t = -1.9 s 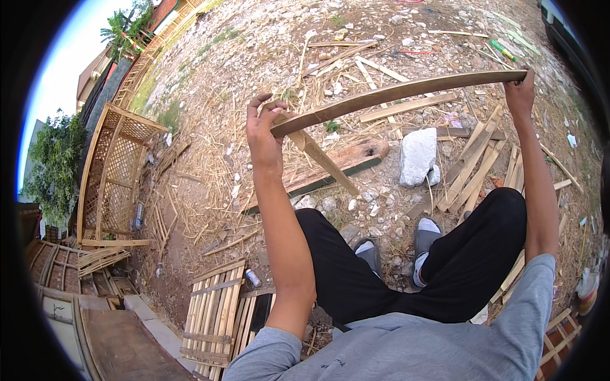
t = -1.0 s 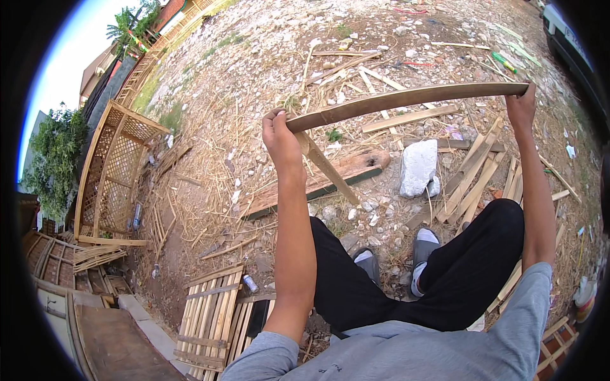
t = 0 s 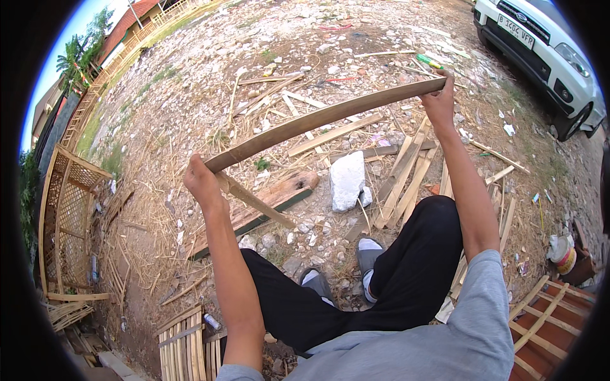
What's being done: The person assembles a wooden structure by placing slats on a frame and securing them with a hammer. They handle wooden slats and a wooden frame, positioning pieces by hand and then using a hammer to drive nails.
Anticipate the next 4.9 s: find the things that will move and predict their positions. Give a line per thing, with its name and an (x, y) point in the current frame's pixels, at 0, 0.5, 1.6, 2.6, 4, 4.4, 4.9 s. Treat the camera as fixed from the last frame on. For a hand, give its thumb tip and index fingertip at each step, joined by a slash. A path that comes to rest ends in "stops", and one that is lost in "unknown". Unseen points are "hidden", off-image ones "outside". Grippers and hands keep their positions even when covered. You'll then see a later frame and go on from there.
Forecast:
long bamboo slat with a dark face: (324, 116) (318, 115) (307, 120) (313, 117) (309, 110) (304, 111) (304, 111)
pale bamboo slat: (254, 200) (254, 202) (241, 212) (245, 203) (239, 176) (236, 174) (237, 179)
left hand: (194, 153)/(206, 161) (194, 153)/(207, 165) (192, 156)/(208, 166) (193, 152)/(209, 156) (181, 146)/(200, 152) (175, 151)/(195, 154) (178, 149)/(195, 151)
right hand: (418, 86)/(435, 71) (417, 94)/(436, 74) (430, 69)/(432, 68) (440, 70)/(443, 70) (447, 68)/(453, 66) (441, 66)/(446, 62) (440, 66)/(443, 66)

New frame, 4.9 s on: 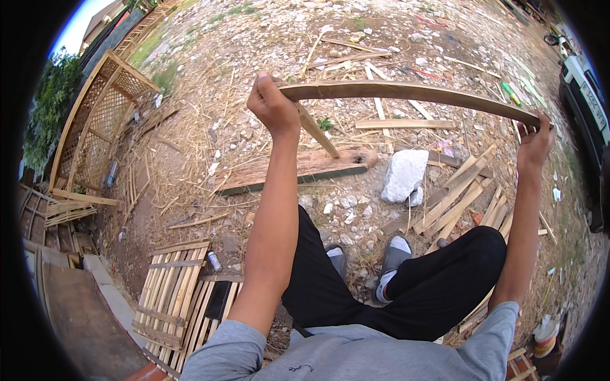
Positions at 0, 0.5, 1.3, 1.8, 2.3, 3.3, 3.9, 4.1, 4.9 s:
long bamboo slat with a dark face: (415, 92) (408, 98) (408, 109) (412, 113) (413, 112) (415, 113) (417, 118) (409, 120) (398, 119)
pale bamboo slat: (316, 131) (308, 166) (305, 172) (310, 176) (313, 179) (309, 180) (309, 179) (306, 181) (300, 179)
left hand: (261, 76)/(280, 85) (257, 78)/(276, 93) (281, 82)/(294, 101) (273, 97)/(253, 74) (271, 100)/(254, 73) (262, 99)/(245, 80) (258, 98)/(242, 80) (253, 100)/(238, 83) (257, 103)/(245, 84)
right hand: (539, 111)/(540, 112) (533, 108)/(531, 111) (518, 115)/(513, 120) (519, 117)/(513, 122) (518, 116)/(510, 117) (533, 122)/(518, 116) (531, 118)/(515, 115) (528, 114)/(510, 113) (522, 111)/(509, 116)

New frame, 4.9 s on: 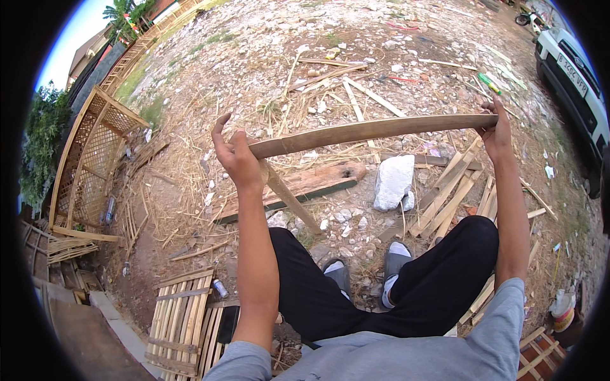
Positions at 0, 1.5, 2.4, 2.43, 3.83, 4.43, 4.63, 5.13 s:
long bamboo slat with a dark face: (374, 129) (369, 127) (362, 128) (360, 126) (368, 94) (396, 93) (388, 83) (380, 70)
pale bamboo slat: (290, 198) (280, 201) (286, 198) (285, 198) (292, 195) (303, 191) stops
left hand: (241, 132)/(228, 114) (256, 133)/(266, 123) (232, 136)/(234, 126) (231, 135)/(232, 127) (295, 134)/(284, 132) (312, 125)/(302, 126) (308, 120)/(300, 121) (303, 113)/(299, 118)
right hand: (495, 98)/(484, 105) (493, 100)/(479, 100) (473, 104)/(463, 105) (472, 104)/(463, 106) (435, 112)/(435, 102) (352, 117)/(349, 116) (347, 110)/(347, 112) (344, 100)/(347, 104)

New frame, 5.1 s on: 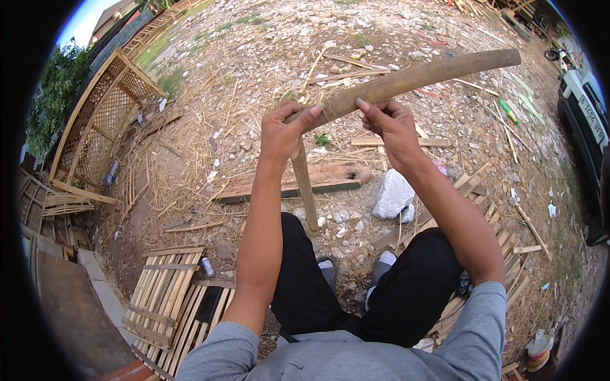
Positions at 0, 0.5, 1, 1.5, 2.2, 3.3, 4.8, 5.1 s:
long bamboo slat with a dark face: (402, 81) (399, 65) (398, 54) (376, 30) (374, 34) (407, 25) (291, 127) (277, 126)
pale bamboo slat: (304, 186) (305, 186) (307, 185) (306, 187) (306, 192) (316, 190) (321, 171) (321, 171)
left hand: (319, 110)/(314, 114) (314, 102)/(313, 111) (312, 100)/(314, 109) (297, 94)/(304, 106) (300, 93)/(302, 103) (310, 105)/(317, 114) (235, 110)/(273, 113) (231, 118)/(268, 118)
right hand: (361, 104)/(363, 109) (361, 91)/(363, 100) (362, 85)/(364, 96) (348, 71)/(346, 77) (349, 68)/(346, 77) (418, 31)/(398, 50) (335, 161)/(341, 156) (335, 157)/(343, 153)

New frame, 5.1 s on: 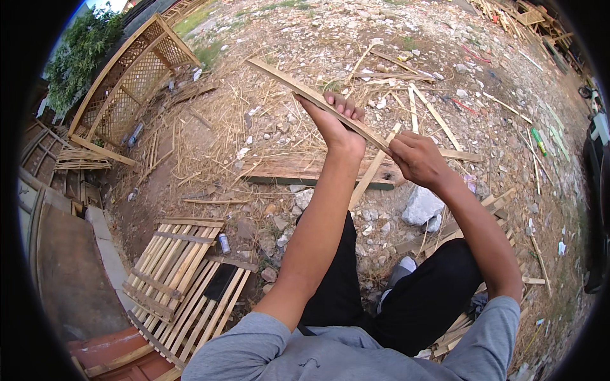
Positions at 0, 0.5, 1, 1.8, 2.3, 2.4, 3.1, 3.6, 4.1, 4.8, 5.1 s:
long bamboo slat with a dark face: (338, 114) (341, 113) (335, 115) (336, 114) (335, 110) (335, 110) (341, 106) (346, 103) (327, 111) (344, 122) (329, 131)
left hand: (292, 97)/(331, 104) (292, 93)/(331, 102) (283, 99)/(321, 103) (285, 93)/(321, 100) (291, 93)/(327, 100) (291, 93)/(327, 99) (297, 87)/(329, 96) (303, 84)/(336, 95) (279, 89)/(311, 93) (285, 87)/(315, 94) (247, 116)/(272, 109)
right hand: (389, 156)/(397, 155) (390, 149)/(401, 150) (386, 150)/(394, 151) (385, 152)/(395, 154) (389, 145)/(391, 139) (389, 143)/(391, 138) (384, 143)/(394, 146) (384, 145)/(399, 150) (391, 141)/(406, 158) (414, 118)/(407, 134) (451, 126)/(447, 140)

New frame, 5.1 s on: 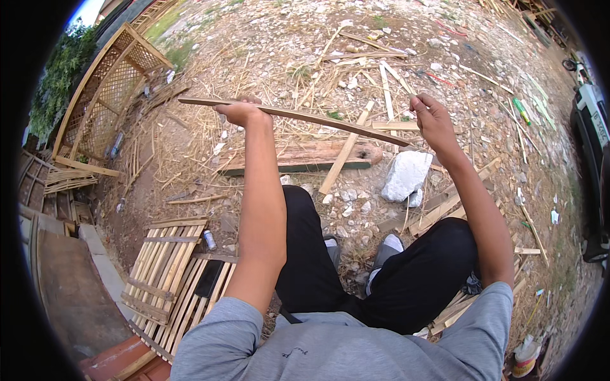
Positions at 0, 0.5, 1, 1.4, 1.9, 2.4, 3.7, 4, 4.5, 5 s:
long bamboo slat with a dark face: (294, 114) (286, 120) (294, 117) (295, 120) (297, 122) (288, 125) (275, 103) (265, 106) (273, 110) (261, 121)
left hand: (211, 111)/(235, 100) (206, 107)/(233, 104) (217, 100)/(246, 101) (222, 95)/(245, 100) (216, 107)/(238, 107) (211, 109)/(232, 109) (242, 73)/(249, 78) (245, 75)/(251, 79) (255, 85)/(257, 89) (233, 86)/(239, 88)
right hand: (417, 96)/(415, 111) (434, 104)/(451, 84) (342, 148)/(355, 136) (343, 136)/(359, 142) (378, 107)/(393, 117) (409, 113)/(419, 105) (428, 206)/(431, 204) (409, 264)/(418, 261) (413, 268)/(426, 265) (426, 267)/(433, 263)

